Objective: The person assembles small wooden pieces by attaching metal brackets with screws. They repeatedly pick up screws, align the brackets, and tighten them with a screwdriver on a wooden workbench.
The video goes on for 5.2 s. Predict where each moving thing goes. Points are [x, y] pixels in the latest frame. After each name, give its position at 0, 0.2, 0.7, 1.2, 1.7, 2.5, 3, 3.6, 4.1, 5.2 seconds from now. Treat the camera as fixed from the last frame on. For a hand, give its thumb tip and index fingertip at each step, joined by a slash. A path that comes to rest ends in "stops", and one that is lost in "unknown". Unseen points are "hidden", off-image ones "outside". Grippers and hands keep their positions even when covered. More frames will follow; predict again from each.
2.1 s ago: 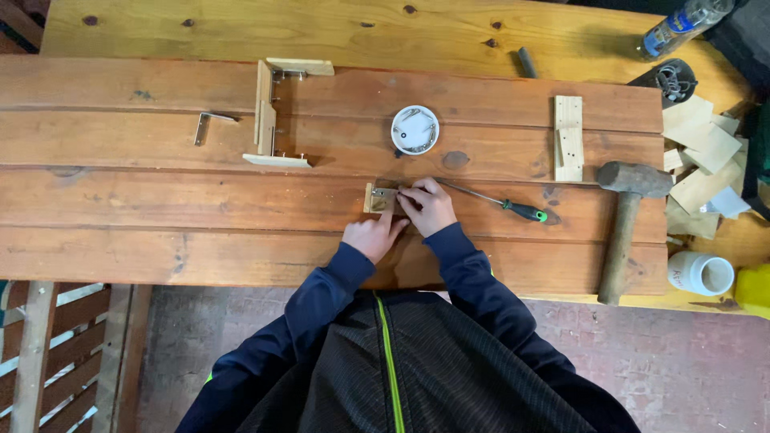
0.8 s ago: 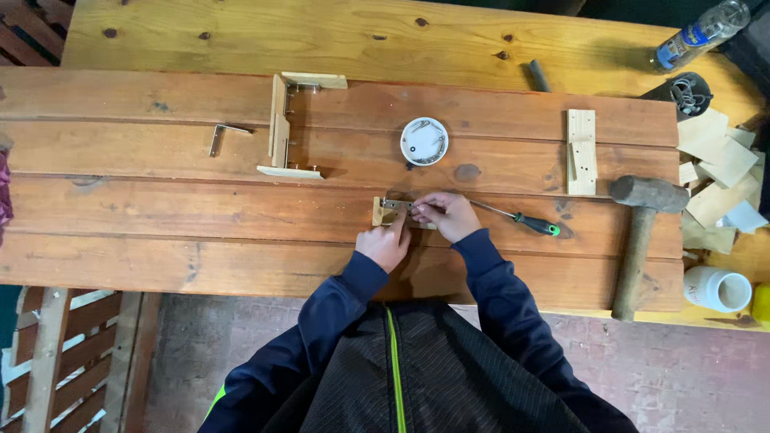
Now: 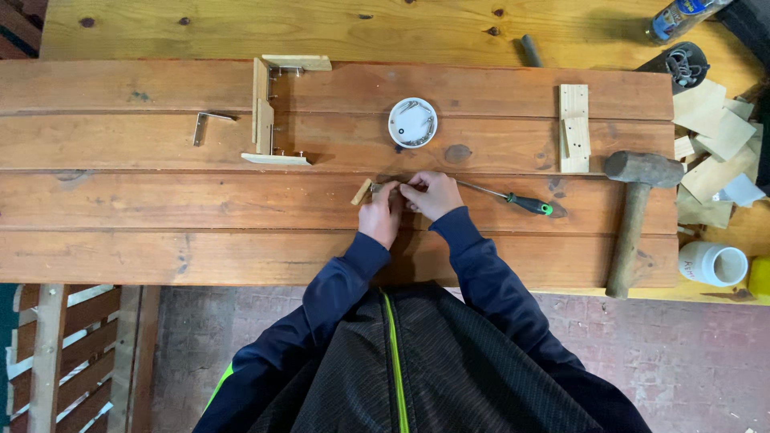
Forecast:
green and black screwdriver: [504, 196] [504, 196] [502, 200] [436, 181] [425, 179] [421, 183] [421, 182] [402, 177] [410, 174] [405, 178]
right hand: [403, 188]/[408, 187] [407, 188]/[409, 188] [529, 216]/[534, 202] [439, 180]/[454, 158] [432, 181]/[442, 161] [428, 184]/[440, 165] [425, 184]/[439, 164] [413, 180]/[402, 156] [417, 176]/[422, 147] [406, 182]/[413, 165]

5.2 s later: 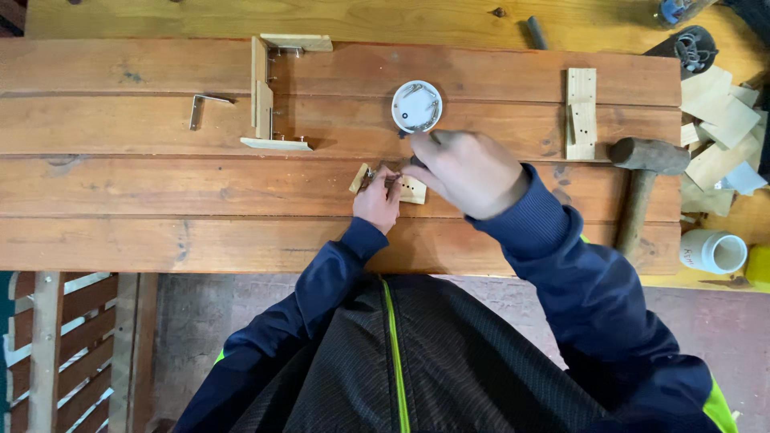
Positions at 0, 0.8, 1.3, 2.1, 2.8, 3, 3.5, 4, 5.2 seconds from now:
green and black screwdriver: [413, 164] [489, 196] [475, 185] [475, 185] [475, 185] [475, 185] [475, 185] [475, 185] [479, 172]
small wooden corner piece with metal bracket: [395, 186] [384, 192] [375, 188] stops
left hand: [401, 180]/[398, 182] [397, 196]/[400, 186] [388, 213]/[384, 191] [389, 213]/[386, 185] [394, 218]/[387, 188] [395, 219]/[388, 188] [392, 217]/[384, 190] [378, 191]/[372, 191] [380, 183]/[379, 177]
right hand: [414, 167]/[421, 150] [500, 212]/[514, 202] [438, 104]/[441, 111] [427, 115]/[433, 115] [395, 172]/[396, 177] [387, 170]/[393, 170] [380, 177]/[386, 176] [381, 176]/[386, 173] [495, 183]/[509, 165]

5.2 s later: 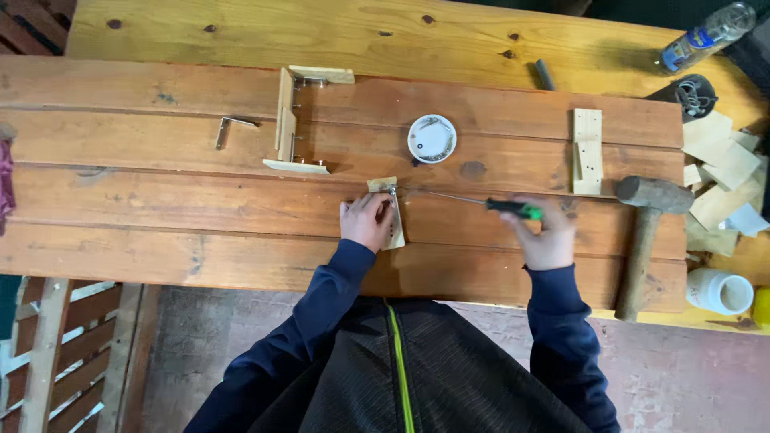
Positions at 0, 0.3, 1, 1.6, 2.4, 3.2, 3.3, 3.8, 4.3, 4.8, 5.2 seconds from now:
green and black screwdriver: [487, 203] [439, 192] [418, 195] [414, 197] [406, 203] [410, 192] [411, 191] [395, 199] [412, 197] [423, 183] [428, 188]
right hand: [503, 214]/[517, 198] [440, 190]/[454, 173] [417, 197]/[428, 186] [410, 198]/[418, 187] [393, 203]/[404, 189] [406, 191]/[419, 183] [395, 185]/[430, 189] [392, 208]/[395, 192] [413, 210]/[403, 187] [415, 186]/[424, 148] [411, 186]/[450, 191]

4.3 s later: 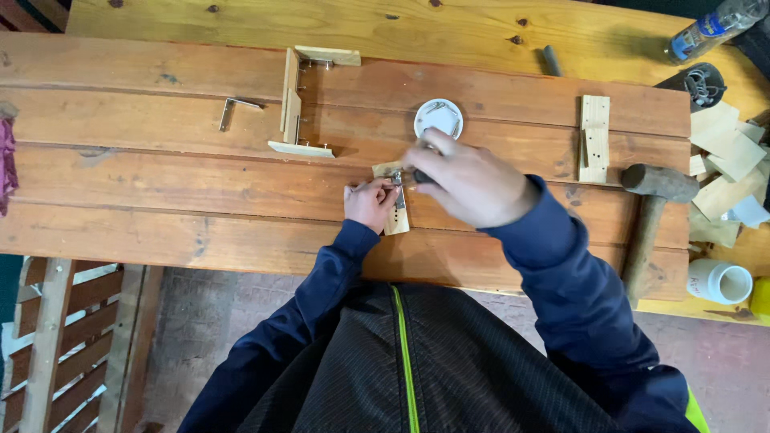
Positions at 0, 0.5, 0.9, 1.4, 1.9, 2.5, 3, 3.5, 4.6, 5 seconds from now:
green and black screwdriver: [420, 176] [432, 162] [436, 168] [424, 181] [459, 185] [486, 223] stops
small wooden corner piece with metal bracket: [393, 198] [393, 199] [393, 198] [392, 198] [392, 197] [400, 201] [397, 212] [390, 197] [383, 116] [368, 76]
left hand: [396, 189]/[391, 191] [395, 191]/[389, 189] [394, 190]/[389, 191] [394, 190]/[388, 193] [394, 192]/[390, 189] [400, 197]/[398, 192] [398, 207]/[397, 200] [382, 216]/[386, 183] [359, 123]/[378, 100] [353, 84]/[363, 60]
right hand: [421, 189]/[412, 165] [424, 165]/[434, 126] [419, 165]/[458, 171] [424, 187]/[425, 172] [471, 180]/[475, 172] [440, 227]/[450, 201] [398, 229]/[401, 184] [391, 211]/[408, 175] [398, 134]/[396, 113] [387, 100]/[388, 76]

